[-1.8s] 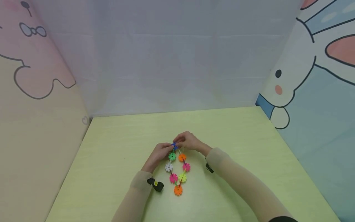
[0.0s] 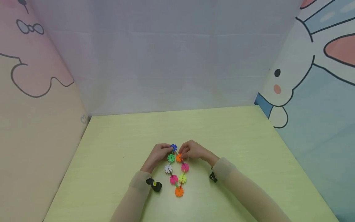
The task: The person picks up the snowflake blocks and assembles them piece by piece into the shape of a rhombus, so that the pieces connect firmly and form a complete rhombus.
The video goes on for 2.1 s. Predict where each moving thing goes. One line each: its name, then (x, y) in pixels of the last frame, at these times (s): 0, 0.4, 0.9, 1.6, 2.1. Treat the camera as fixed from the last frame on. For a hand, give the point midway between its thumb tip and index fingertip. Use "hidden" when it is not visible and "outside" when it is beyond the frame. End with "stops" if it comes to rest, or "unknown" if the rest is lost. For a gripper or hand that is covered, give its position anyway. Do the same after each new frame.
colorful snowflake block rhombus: (177, 170) (177, 170) (178, 170) (180, 169) (182, 163)
right hand: (180, 156) (179, 156) (179, 156) (181, 154) (183, 149)

